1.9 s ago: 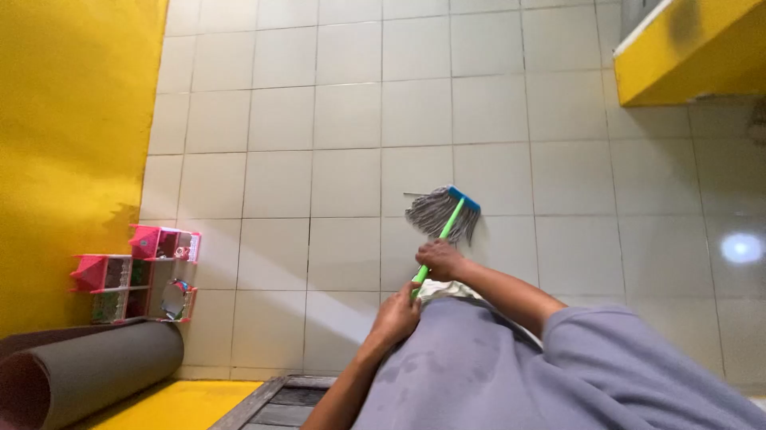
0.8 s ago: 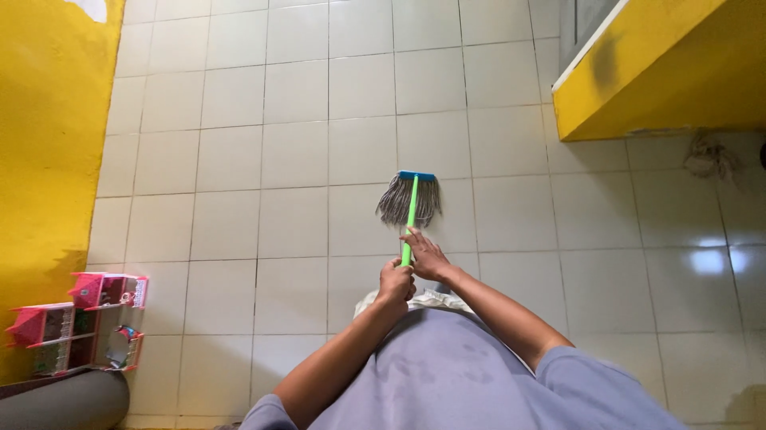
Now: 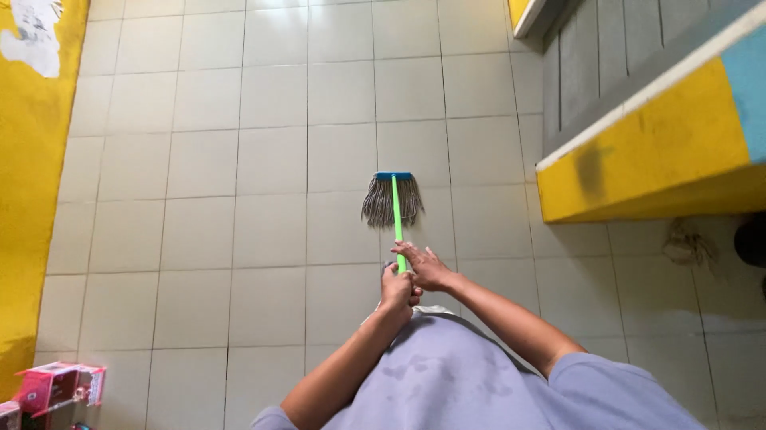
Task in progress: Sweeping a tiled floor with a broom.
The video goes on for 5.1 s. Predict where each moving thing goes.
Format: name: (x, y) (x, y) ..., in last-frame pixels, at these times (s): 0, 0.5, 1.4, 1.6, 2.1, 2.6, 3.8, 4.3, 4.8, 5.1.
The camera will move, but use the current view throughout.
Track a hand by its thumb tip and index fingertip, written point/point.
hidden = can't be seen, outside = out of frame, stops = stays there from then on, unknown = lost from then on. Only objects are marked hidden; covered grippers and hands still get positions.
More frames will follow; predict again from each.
string mop with green handle and blue head: (395, 191) (408, 81) outside outside outside outside outside outside outside outside
left hand: (411, 277)/(399, 262) (417, 152)/(403, 146) outside outside outside outside outside outside outside outside
right hand: (408, 276)/(393, 251) (416, 158)/(401, 132) outside outside outside outside outside outside outside outside

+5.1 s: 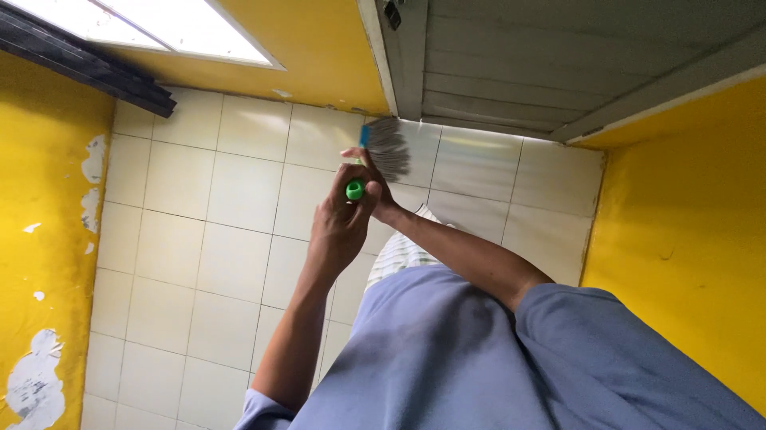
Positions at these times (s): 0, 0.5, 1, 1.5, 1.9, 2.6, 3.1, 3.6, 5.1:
string mop with green handle and blue head: (365, 147) (453, 145) (692, 179) (664, 227) (507, 217) (459, 288) (625, 340) (553, 382) outside
left hand: (374, 186)/(368, 178) (540, 222)/(538, 212) (710, 278)/(712, 269) (620, 274)/(617, 275) (505, 319)/(498, 323) (534, 396)/(519, 393) outside outside outside
right hand: (342, 182)/(342, 169) (453, 189)/(460, 193) (623, 219)/(632, 223) (580, 240)/(592, 240) (468, 251)/(476, 246) (453, 312)/(461, 310) (569, 345)/(573, 353) (501, 361)/(504, 369) outside

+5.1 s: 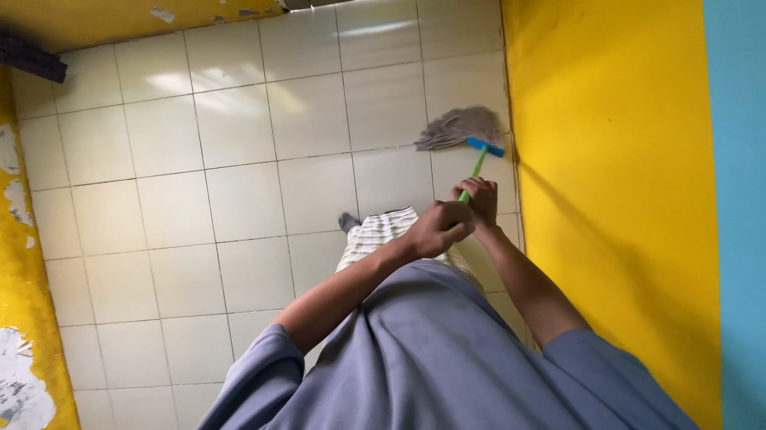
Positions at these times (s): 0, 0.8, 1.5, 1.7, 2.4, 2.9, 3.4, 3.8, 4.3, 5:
string mop with green handle and blue head: (482, 154) (303, 247) (367, 305) (438, 299) (476, 366) (301, 416) outside outside outside outside
left hand: (469, 229)/(464, 232) (334, 331)/(334, 337) (413, 385)/(409, 383) (484, 419)/(474, 411) outside outside outside outside outside outside
right hand: (453, 190)/(459, 196) (314, 270)/(324, 270) (382, 309)/(390, 310) (436, 313)/(442, 314) (437, 351)/(442, 358) (322, 420)/(333, 418) outside outside outside outside

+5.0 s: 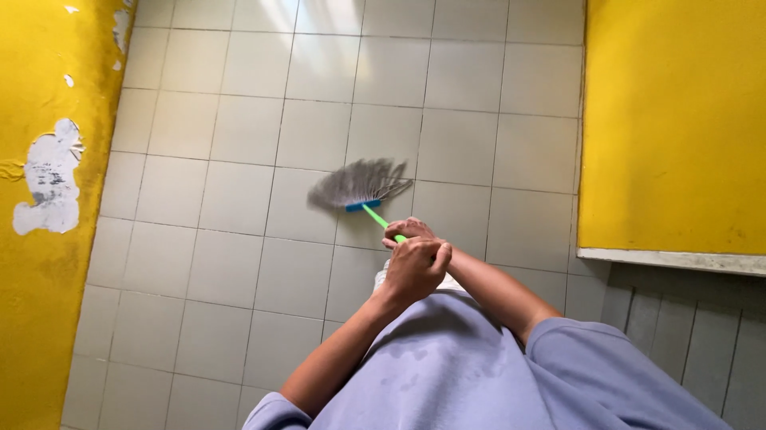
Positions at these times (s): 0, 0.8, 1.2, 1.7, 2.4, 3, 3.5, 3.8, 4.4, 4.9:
string mop with green handle and blue head: (367, 209) (615, 257) (567, 305) (365, 311) (487, 389) outside outside outside outside outside
left hand: (446, 246)/(443, 255) (619, 334)/(605, 334) (559, 352)/(548, 349) (416, 381)/(411, 390) outside outside outside outside outside outside
right hand: (386, 240)/(393, 234) (561, 277)/(566, 283) (516, 302)/(521, 303) (372, 331)/(384, 331) (479, 369)/(484, 371) (544, 413)/(549, 423) outside outside outside outside

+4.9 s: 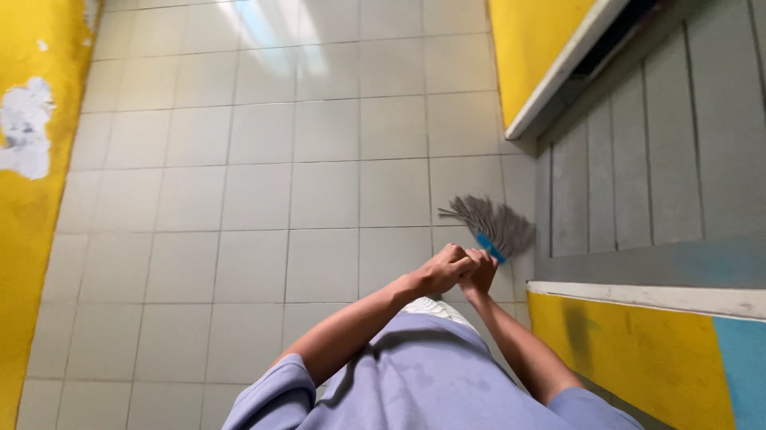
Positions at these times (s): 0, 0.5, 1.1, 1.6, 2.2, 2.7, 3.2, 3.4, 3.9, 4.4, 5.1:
string mop with green handle and blue head: (491, 245) (317, 276) (308, 330) (502, 325) (435, 395) outside outside outside outside outside outside
left hand: (474, 272)/(468, 270) (363, 334)/(358, 342) (379, 370)/(374, 377) outside/(507, 427) outside outside outside outside outside outside outside
right hand: (457, 256)/(463, 253) (327, 307)/(331, 300) (339, 331)/(345, 324) (472, 349)/(479, 354) (406, 398)/(412, 391) outside outside outside outside outside outside

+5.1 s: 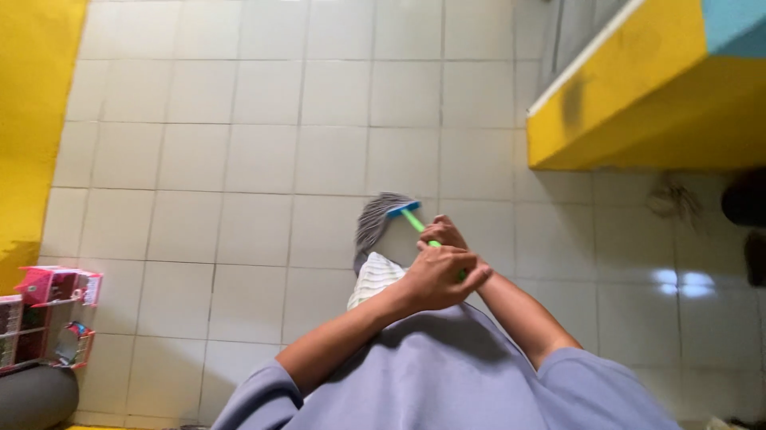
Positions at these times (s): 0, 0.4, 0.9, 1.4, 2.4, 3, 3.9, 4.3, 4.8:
string mop with green handle and blue head: (406, 213) (551, 233) (463, 270) (302, 311) (534, 382) outside (159, 345) (108, 254) (51, 164)
left hand: (485, 266)/(465, 275) (554, 306)/(534, 310) (471, 354)/(458, 356) (361, 382)/(354, 398) outside outside (200, 416)/(199, 425) (161, 308)/(164, 321) (101, 204)/(105, 219)
right hand: (417, 246)/(422, 242) (512, 262)/(515, 270) (440, 293)/(450, 290) (323, 335)/(334, 343) (491, 403)/(493, 388) (336, 415)/(336, 410) (217, 373)/(195, 361) (166, 300)/(152, 288) (124, 218)/(110, 207)

